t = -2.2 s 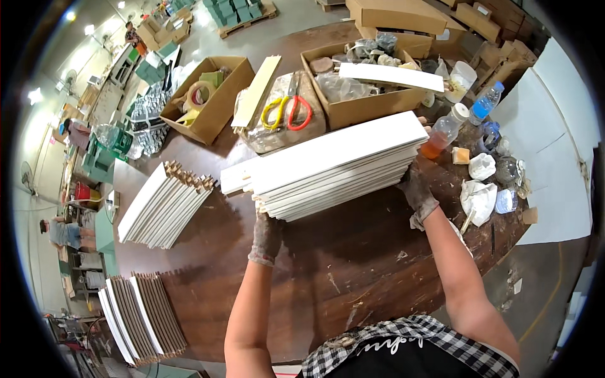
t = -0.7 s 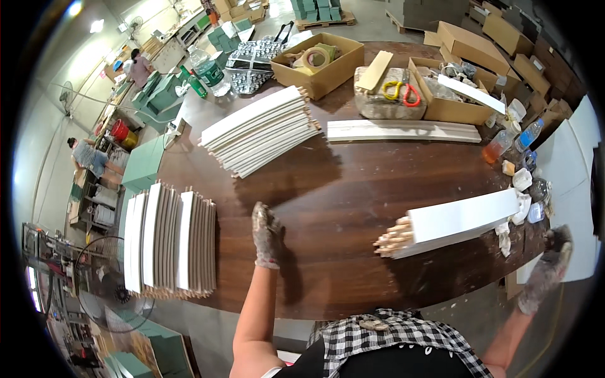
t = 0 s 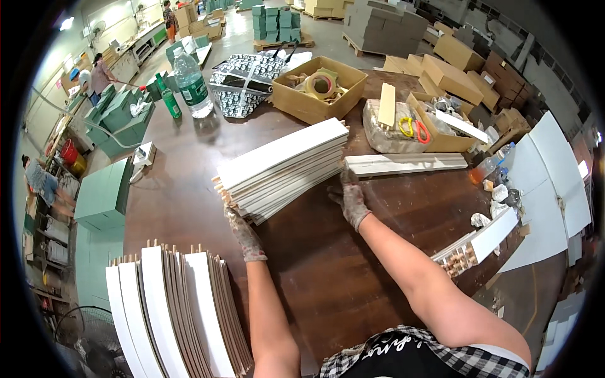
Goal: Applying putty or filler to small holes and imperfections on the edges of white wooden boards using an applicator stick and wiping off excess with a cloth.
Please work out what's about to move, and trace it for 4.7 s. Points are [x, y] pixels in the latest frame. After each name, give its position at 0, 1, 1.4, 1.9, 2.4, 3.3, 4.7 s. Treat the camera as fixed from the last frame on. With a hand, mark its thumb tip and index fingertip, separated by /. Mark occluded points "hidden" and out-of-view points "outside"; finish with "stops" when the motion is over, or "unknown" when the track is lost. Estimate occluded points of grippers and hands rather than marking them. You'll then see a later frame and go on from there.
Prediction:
stack of white doweled boards: [284, 170] [282, 197] [337, 207] [371, 196] [405, 194] [407, 216] [460, 202]
stained white cloth: [492, 240] [492, 240] [492, 240] [492, 240] [492, 240] [492, 240] [483, 230]
left hand: [226, 209]/[228, 198] [248, 245]/[233, 232] [292, 249]/[279, 234] [330, 236]/[320, 222] [367, 220]/[364, 215] [365, 208]/[367, 207] [529, 252]/[523, 239]
right hand: [342, 172]/[339, 169] [338, 189]/[340, 185] [396, 204]/[386, 201] [377, 248]/[377, 238] [412, 296]/[409, 286] [444, 275]/[434, 276] [483, 249]/[478, 253]

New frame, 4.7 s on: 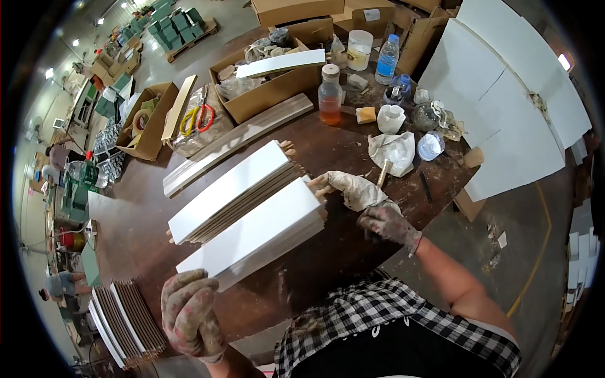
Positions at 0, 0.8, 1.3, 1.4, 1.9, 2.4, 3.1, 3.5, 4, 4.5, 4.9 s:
stained white cloth: [359, 192] [372, 256] [374, 257] [375, 254] [366, 252] [333, 288] [201, 290] [206, 286] [210, 286] [206, 289] [201, 292]
wooden applicator stick: [384, 174] [384, 174] [403, 146] [403, 145] [399, 157] [420, 144] [209, 294] [192, 300] [196, 303] [205, 300] [215, 298]
left hand: [220, 314]/[211, 288] [352, 268]/[359, 244] [354, 271]/[359, 257] [361, 269]/[362, 248] [359, 260]/[357, 248] [318, 282]/[317, 264] [194, 266]/[191, 251] [203, 270]/[199, 256] [208, 270]/[204, 262] [211, 277]/[204, 265] [204, 277]/[202, 266]
right hand: [361, 223]/[360, 226] [383, 217]/[379, 215] [394, 150]/[396, 141] [397, 151]/[399, 141] [393, 158]/[395, 152] [409, 145]/[408, 144] [221, 284]/[218, 277] [209, 291]/[204, 284] [214, 291]/[208, 286] [222, 287]/[217, 281] [229, 290]/[226, 279]

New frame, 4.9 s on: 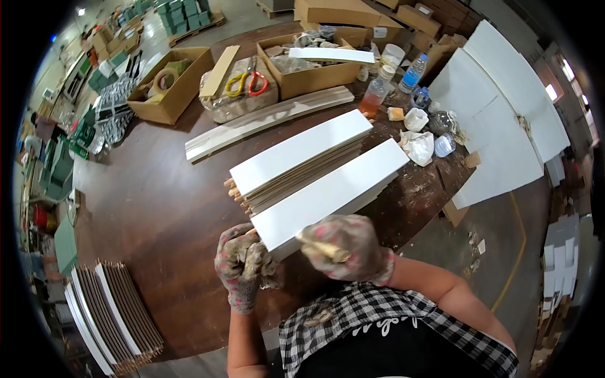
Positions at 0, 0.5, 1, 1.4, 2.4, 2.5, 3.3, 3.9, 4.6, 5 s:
stained white cloth: [260, 263] [255, 266] [254, 268] [255, 268] [254, 269] [254, 269] [254, 270] [246, 265] [351, 184] [381, 161]
wooden applicator stick: [324, 248] [412, 178] [394, 194] [422, 170] [384, 206] [401, 187] [413, 172] [389, 210] hidden hidden
left hand: [260, 244]/[256, 233] [251, 253]/[247, 239] [248, 252]/[244, 241] [247, 251]/[244, 241] [245, 251]/[242, 239] [245, 252]/[242, 239] [245, 253]/[240, 241] [230, 255]/[224, 242] [377, 256]/[373, 220] [294, 269]/[225, 231]
right hand: [310, 251]/[314, 234] [401, 176]/[404, 169] [387, 186]/[391, 179] [412, 166]/[415, 162] [372, 201]/[376, 194] [388, 184]/[391, 180] [405, 170]/[409, 165] [370, 223]/[364, 202] [385, 209]/[371, 178] [394, 178]/[391, 142]

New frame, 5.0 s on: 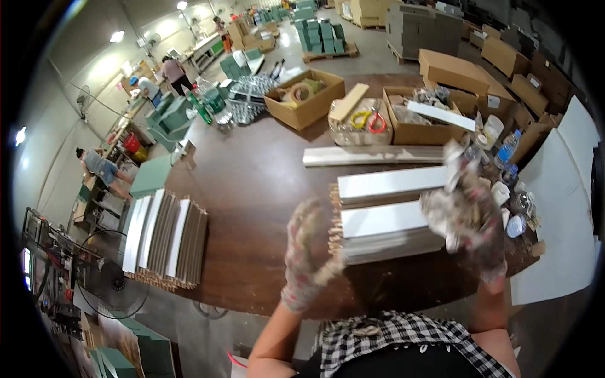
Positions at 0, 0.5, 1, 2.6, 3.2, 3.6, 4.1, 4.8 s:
stained white cloth: [449, 208] [422, 226] [414, 260] [343, 221] [407, 201] [486, 210] [439, 263] [433, 260]
wooden applicator stick: hidden [445, 233] [470, 251] [349, 258] [412, 218] [493, 199] hidden hidden
left hand: [353, 259]/[322, 207] [405, 271]/[402, 231] [400, 279]/[393, 247] [366, 245]/[338, 200] [357, 248]/[324, 198] [359, 247]/[327, 200] [331, 264]/[333, 254] [330, 259]/[326, 248]
right hand: [454, 225]/[460, 195] [432, 233]/[431, 208] [430, 274]/[454, 216] [351, 243]/[340, 237] [426, 204]/[424, 191] [485, 199]/[488, 186] [446, 249]/[453, 239] [444, 241]/[443, 231]

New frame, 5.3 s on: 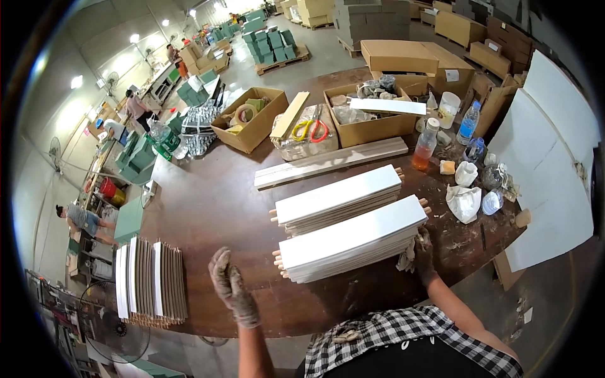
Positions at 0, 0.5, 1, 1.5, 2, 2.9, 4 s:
stained white cloth: [407, 257] [409, 247] [431, 241] [451, 235] [399, 208] [460, 221] [325, 240]
wooden applicator stick: hidden hidden hidden hidden hidden [479, 205] [304, 212]
single white doweled board: hidden hidden hidden [371, 222] [371, 222] [370, 208] [313, 251]
left hand: [232, 268]/[225, 253] [332, 286]/[342, 268] [358, 281]/[360, 254] [347, 256]/[333, 212] [338, 260]/[337, 218] [331, 245]/[329, 201] [371, 263]/[376, 243]
right hand: [415, 236]/[414, 226] [412, 237]/[410, 226] [413, 232]/[412, 219] [462, 216]/[464, 206] [397, 204]/[394, 194] [472, 206]/[469, 191] [298, 229]/[301, 222]

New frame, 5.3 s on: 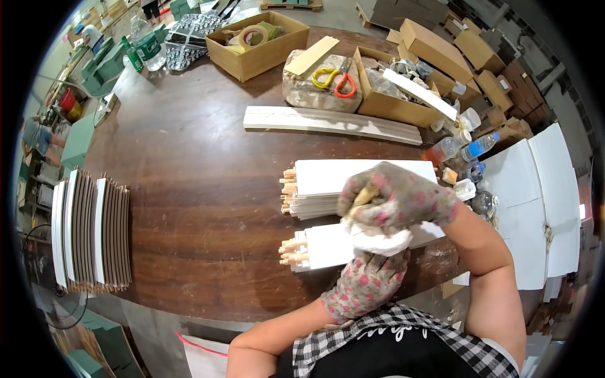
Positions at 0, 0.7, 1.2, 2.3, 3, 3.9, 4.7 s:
stained white cloth: [380, 240] [389, 234] [475, 212] [441, 206] [463, 212] [458, 224] [466, 232]
wooden applicator stick: [360, 201] [370, 196] [468, 185] [453, 204] [476, 210] [473, 226] [491, 222]
single white doweled board: [336, 243] [336, 243] [336, 243] [336, 243] [384, 222] [352, 193] [201, 245]
left hand: [391, 269]/[405, 252] [383, 270]/[401, 252] [375, 262]/[391, 250] [331, 264]/[264, 197] [335, 267]/[284, 196] [327, 202]/[323, 191] [188, 248]/[184, 239]
right hand: [356, 220]/[346, 210] [377, 224]/[361, 208] [464, 197]/[459, 190] [442, 196]/[449, 183] [466, 205]/[475, 194] [468, 221]/[472, 209] [485, 222]/[490, 205]

